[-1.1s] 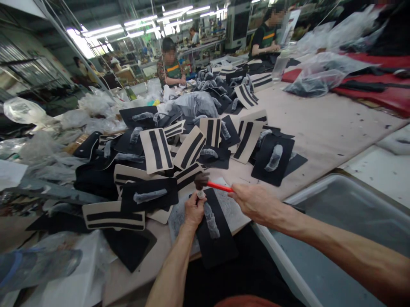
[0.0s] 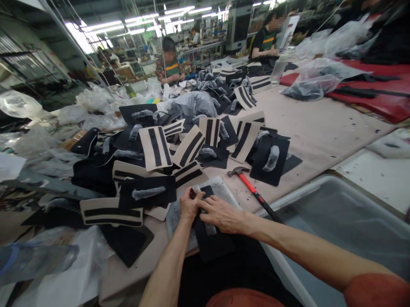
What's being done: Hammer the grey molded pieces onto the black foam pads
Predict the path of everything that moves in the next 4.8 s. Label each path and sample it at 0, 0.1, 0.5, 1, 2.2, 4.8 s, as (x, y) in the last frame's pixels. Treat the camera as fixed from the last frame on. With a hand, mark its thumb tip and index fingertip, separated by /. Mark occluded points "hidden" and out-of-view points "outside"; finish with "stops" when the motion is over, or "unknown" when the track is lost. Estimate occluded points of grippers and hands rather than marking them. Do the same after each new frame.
red and black claw hammer: (254, 192) (254, 192) (254, 192) (254, 192) (225, 200) (249, 194)
small white-wrapped punch tool: (195, 190) (185, 185) (177, 180) (190, 194) (197, 198) (180, 195)
black pad with wrapped grey handle: (211, 227) (211, 227) (211, 221) (207, 220) (211, 228) hidden
left hand: (202, 191)/(197, 188) (193, 185)/(189, 185) (186, 183)/(180, 179) (195, 194)/(194, 191) (199, 199)/(200, 196) (187, 195)/(183, 195)
right hand: (212, 220)/(204, 218) (210, 219)/(206, 217) (205, 211)/(211, 204) (199, 219)/(204, 208) (227, 200)/(234, 204) (279, 156)/(283, 156)

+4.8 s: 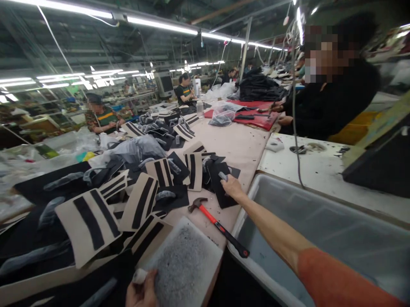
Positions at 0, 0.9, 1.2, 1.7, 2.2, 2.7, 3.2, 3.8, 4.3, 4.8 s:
red and black claw hammer: (217, 223) (217, 223) (217, 226) (215, 225) (187, 244) (201, 236) (207, 233) (207, 233) (207, 233) (213, 231)
small white-wrapped punch tool: (140, 276) (157, 260) (160, 259) (169, 257) (169, 258) (167, 257) (165, 257) (136, 266) (163, 256) (170, 254)
black pad with wrapped grey handle: (224, 184) (193, 291) (194, 287) (194, 287) (194, 287) (194, 287) (197, 292) (194, 295) (196, 287) (196, 287)
left hand: (150, 271)/(146, 272) (164, 256)/(161, 252) (166, 257)/(164, 253) (172, 258)/(171, 252) (172, 260)/(172, 253) (172, 260)/(172, 252) (173, 255)/(168, 253) (147, 260)/(143, 259) (169, 255)/(167, 251) (174, 257)/(174, 250)
right hand: (223, 178)/(226, 176) (191, 257)/(190, 248) (218, 227)/(221, 219) (214, 229)/(217, 230) (193, 240)/(202, 241) (208, 239)/(214, 240) (198, 280)/(183, 283) (178, 281)/(181, 268) (201, 235)/(202, 224) (212, 226)/(214, 228)

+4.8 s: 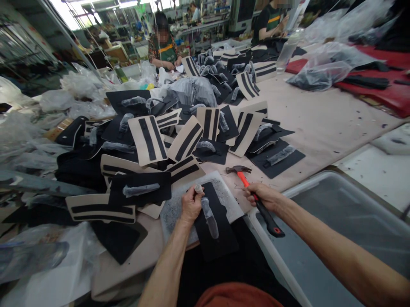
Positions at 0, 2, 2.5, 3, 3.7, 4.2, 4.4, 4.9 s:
small white-wrapped punch tool: (199, 189) hidden (179, 192) (163, 197) (130, 207) (178, 190) (192, 189) (196, 193)
black pad with wrapped grey handle: (277, 158) (277, 158) (280, 156) (289, 158) outside (209, 216) stops
right hand: (245, 189)/(246, 191) (242, 12)/(240, 29) (275, 142)/(279, 139) (298, 151)/(305, 148) (185, 301)/(176, 287) (207, 214)/(208, 202) (204, 219)/(206, 206) (203, 219)/(206, 206)

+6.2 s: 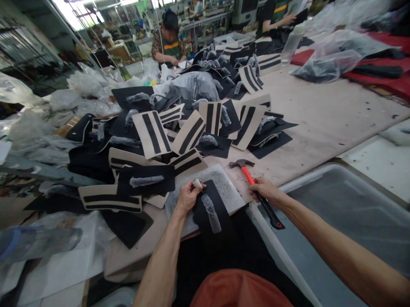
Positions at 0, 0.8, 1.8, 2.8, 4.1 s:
red and black claw hammer: (255, 188) (232, 191) (256, 186) (256, 186) (227, 183)
small white-wrapped punch tool: (198, 184) (201, 190) (199, 187) (191, 180) (198, 184)
black pad with wrapped grey handle: (213, 215) (213, 215) (215, 219) (208, 208) (210, 211)
left hand: (203, 186)/(201, 183) (205, 191)/(207, 188) (207, 190)/(203, 186) (197, 181)/(195, 178) (200, 185)/(203, 184)
right hand: (248, 188)/(251, 185) (232, 190)/(237, 194) (222, 211)/(208, 204) (217, 191)/(220, 184) (228, 181)/(234, 185)

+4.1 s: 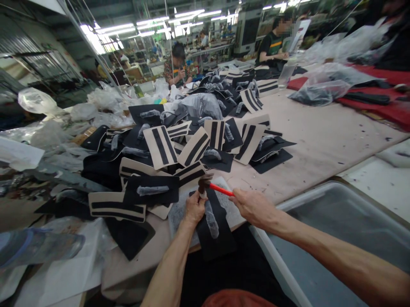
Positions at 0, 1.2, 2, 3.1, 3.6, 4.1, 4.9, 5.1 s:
red and black claw hammer: (231, 194) (251, 197) (251, 197) (251, 197) (250, 193) (248, 194) (225, 197) (233, 175)
small white-wrapped punch tool: (202, 195) (190, 187) (178, 198) (186, 190) (191, 190) (194, 190) stops
left hand: (205, 197)/(207, 195) (198, 189)/(195, 188) (185, 197)/(183, 196) (191, 191)/(187, 186) (196, 190)/(196, 189) (199, 193)/(199, 189) (199, 196)/(201, 193) (199, 196)/(201, 191)
right hand: (232, 193)/(238, 197) (209, 217)/(209, 213) (229, 109)/(230, 109) (216, 246)/(212, 246) (245, 203)/(249, 196) (244, 194)/(245, 196) (228, 195)/(233, 200) (230, 189)/(234, 194)

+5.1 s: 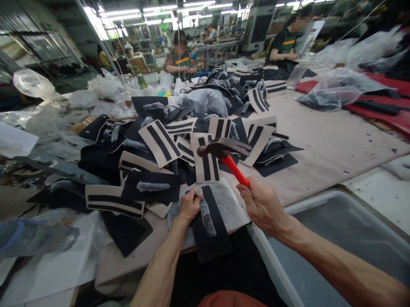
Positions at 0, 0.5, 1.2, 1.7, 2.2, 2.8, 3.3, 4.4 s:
red and black claw hammer: (242, 179) (255, 200) (258, 203) (258, 203) (255, 199) (254, 200) (275, 166) (259, 193)
small white-wrapped punch tool: (199, 191) (198, 194) (176, 180) (192, 194) (195, 196) (201, 202) (201, 201) hidden
black pad with wrapped grey handle: (209, 223) (209, 223) (207, 225) (212, 224) (213, 232) (213, 232) (213, 232) hidden
left hand: (201, 197)/(203, 192) (202, 198)/(202, 189) (184, 179)/(180, 180) (199, 195)/(196, 192) (200, 198)/(199, 195) (204, 206)/(206, 200) (204, 206)/(205, 200) unknown
right hand: (237, 194)/(240, 199) (254, 198)/(255, 204) (213, 217)/(211, 214) (203, 219)/(208, 212) (245, 202)/(252, 198) (247, 193)/(247, 201) (247, 188)/(246, 194) unknown

